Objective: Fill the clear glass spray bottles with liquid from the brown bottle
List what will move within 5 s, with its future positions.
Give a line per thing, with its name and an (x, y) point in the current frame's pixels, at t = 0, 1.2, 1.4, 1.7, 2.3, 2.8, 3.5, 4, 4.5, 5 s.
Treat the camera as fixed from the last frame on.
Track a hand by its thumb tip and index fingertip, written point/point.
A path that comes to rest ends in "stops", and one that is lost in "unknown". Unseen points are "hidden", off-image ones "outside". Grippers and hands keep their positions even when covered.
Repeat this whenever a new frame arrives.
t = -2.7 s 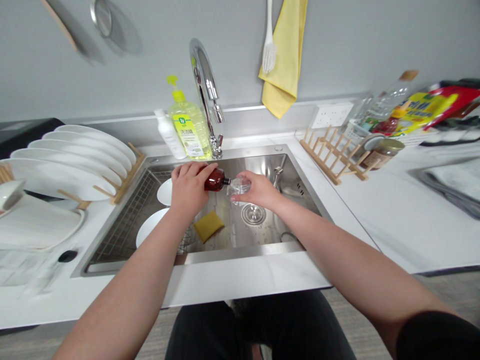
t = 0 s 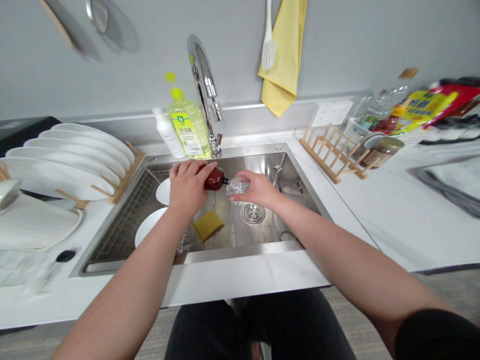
brown bottle: (209, 178) (211, 177) (210, 175) (207, 174) (205, 178) (218, 275) (217, 287) stops
clear square glass bottle: (239, 186) (237, 186) (242, 182) (249, 174) (333, 238) outside outside outside outside outside
white spray nozzle: (43, 279) (43, 279) (43, 279) (43, 279) (43, 279) (43, 279) (43, 279) (27, 286) (41, 277) outside
left hand: (203, 183)/(217, 164) (217, 189)/(211, 166) (220, 188)/(208, 166) (219, 187)/(206, 164) (220, 202)/(206, 167) (241, 298)/(221, 246) (222, 320)/(193, 251) (5, 310)/outside (12, 306)/outside unknown
right hand: (230, 199)/(235, 179) (231, 194)/(235, 176) (235, 189)/(239, 170) (242, 179)/(249, 161) (331, 263)/(331, 205) outside/(381, 313) outside outside outside/(348, 359) unknown

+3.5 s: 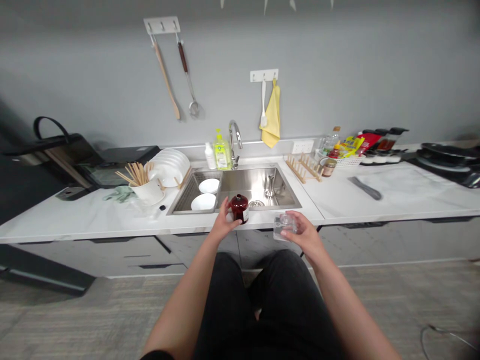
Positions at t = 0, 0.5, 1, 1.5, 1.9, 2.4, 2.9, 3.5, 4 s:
clear square glass bottle: (284, 228) (277, 228) (279, 226) (276, 242) (276, 268) (277, 271) (274, 272) stops
white spray nozzle: (156, 213) (153, 215) (153, 215) (210, 229) (248, 256) (260, 262) (263, 265) (260, 269) (260, 264)
left hand: (241, 220)/(229, 199) (159, 212)/(152, 210) (156, 216)/(148, 214) (205, 230)/(205, 228) (248, 256)/(246, 254) (274, 269)/(272, 268) (273, 278)/(281, 260) (259, 279)/(275, 265) (267, 273)/(269, 260)
right hand: (280, 231)/(286, 215) (273, 232)/(279, 216) (274, 230)/(280, 214) (270, 254)/(277, 229) (269, 284)/(277, 248) (265, 288)/(272, 255) (266, 285)/(270, 257) (262, 285)/(264, 257) (265, 282)/(266, 256)

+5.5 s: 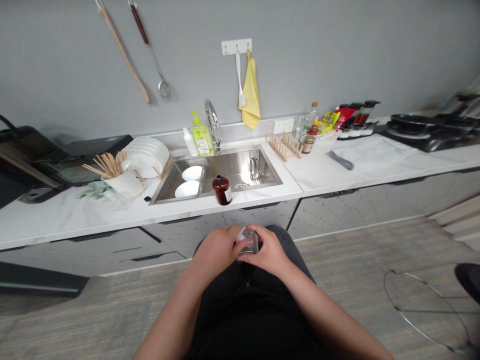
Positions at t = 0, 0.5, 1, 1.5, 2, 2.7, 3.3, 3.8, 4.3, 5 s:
clear square glass bottle: (249, 241) (249, 244) (277, 204) (297, 170) (295, 163) stops
white spray nozzle: (241, 236) (242, 230) (275, 192) (297, 165) (295, 158) (284, 159) (284, 159) (284, 159) hidden hidden
clear square glass bottle: (121, 205) (121, 205) (121, 205) (121, 205) (121, 205) (121, 205) (109, 204) (145, 219) (240, 236) (233, 245)
white spray nozzle: hidden hidden hidden hidden hidden hidden hidden (142, 219) (235, 223) (217, 246)
left hand: (245, 240)/(240, 241) (244, 238)/(241, 235) (195, 184)/(193, 195) (202, 183)/(199, 193) (202, 183)/(200, 193) (190, 185)/(188, 196) (126, 193)/(104, 196) (155, 215)/(138, 215) (238, 240)/(236, 222) (224, 248)/(216, 244)
right hand: (239, 257)/(244, 230) (243, 259)/(244, 231) (273, 209)/(279, 194) (289, 168)/(303, 165) (289, 161)/(303, 157) (265, 181)/(268, 177) (254, 184)/(256, 186) (255, 182)/(257, 186) (240, 245)/(240, 219) (219, 271)/(224, 238)

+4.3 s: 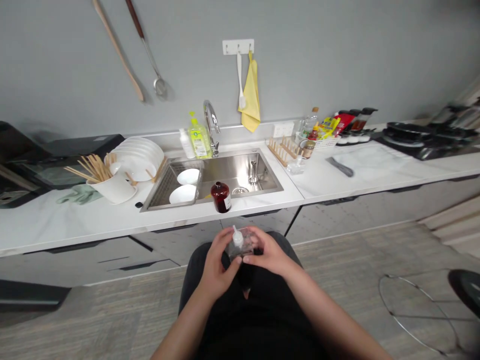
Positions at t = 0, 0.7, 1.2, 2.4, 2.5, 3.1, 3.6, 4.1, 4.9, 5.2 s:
clear square glass bottle: (240, 247) (232, 257) (238, 254) (240, 254) (240, 252) (239, 253) stops
white spray nozzle: (237, 236) (212, 269) (225, 260) (232, 254) (230, 252) (228, 252) (227, 253) (224, 252) stops
left hand: (240, 256)/(238, 235) (225, 265)/(216, 260) (230, 262)/(228, 248) (235, 257)/(229, 239) (236, 256)/(227, 239) (233, 257)/(228, 238) (234, 256)/(226, 238) (231, 254)/(225, 240) (226, 250)/(226, 241) (226, 250)/(225, 243)
right hand: (242, 262)/(241, 231) (220, 292)/(224, 253) (228, 283)/(233, 248) (236, 276)/(239, 244) (235, 276)/(238, 245) (234, 277)/(236, 246) (233, 277)/(235, 246) (233, 275)/(235, 245) (235, 273)/(237, 244) (236, 272)/(237, 245)

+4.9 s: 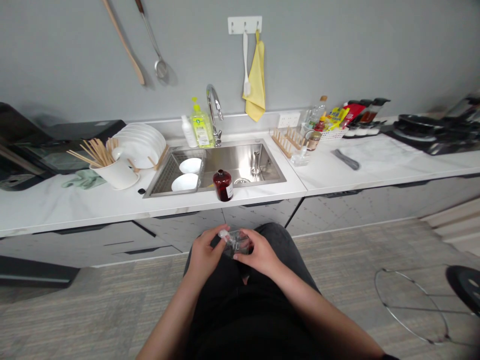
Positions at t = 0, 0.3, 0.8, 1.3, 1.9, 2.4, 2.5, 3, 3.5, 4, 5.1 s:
brown bottle: (223, 185) (223, 185) (223, 185) (223, 185) (223, 185) (223, 185) (223, 185) (223, 185) (223, 185) (223, 185) (217, 145)
clear square glass bottle: (239, 243) (239, 244) (245, 240) (268, 212) (298, 189) (283, 184) (279, 181) (272, 177) (273, 177) (270, 179) (238, 153)
white spray nozzle: (223, 235) (223, 237) (229, 235) (252, 203) (275, 171) (255, 166) (226, 165) (128, 195) (133, 190) (136, 193) (136, 193)
left hand: (227, 236)/(227, 228) (226, 236)/(226, 230) (231, 235)/(233, 228) (256, 201)/(256, 198) (278, 169)/(275, 167) (256, 165)/(249, 164) (227, 166)/(220, 165) (133, 195)/(127, 195) (138, 190)/(132, 190) (187, 185)/(178, 176) (223, 154)/(216, 142)
right hand: (235, 258)/(237, 232) (236, 258)/(237, 232) (245, 252)/(244, 228) (267, 222)/(269, 201) (297, 196)/(304, 183) (282, 191)/(288, 178) (278, 189)/(283, 176) (270, 182)/(276, 170) (270, 183)/(276, 173) (267, 185)/(273, 174) (237, 161)/(239, 152)

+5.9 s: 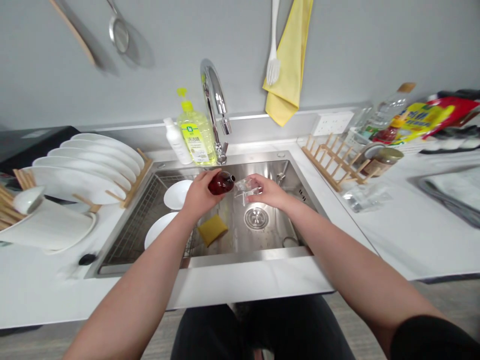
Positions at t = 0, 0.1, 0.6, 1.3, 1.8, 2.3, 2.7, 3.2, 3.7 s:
left hand: (223, 193)/(222, 170) (223, 193)/(222, 170) (218, 191)/(222, 171) (213, 189)/(225, 170) (212, 188)/(225, 170) stops

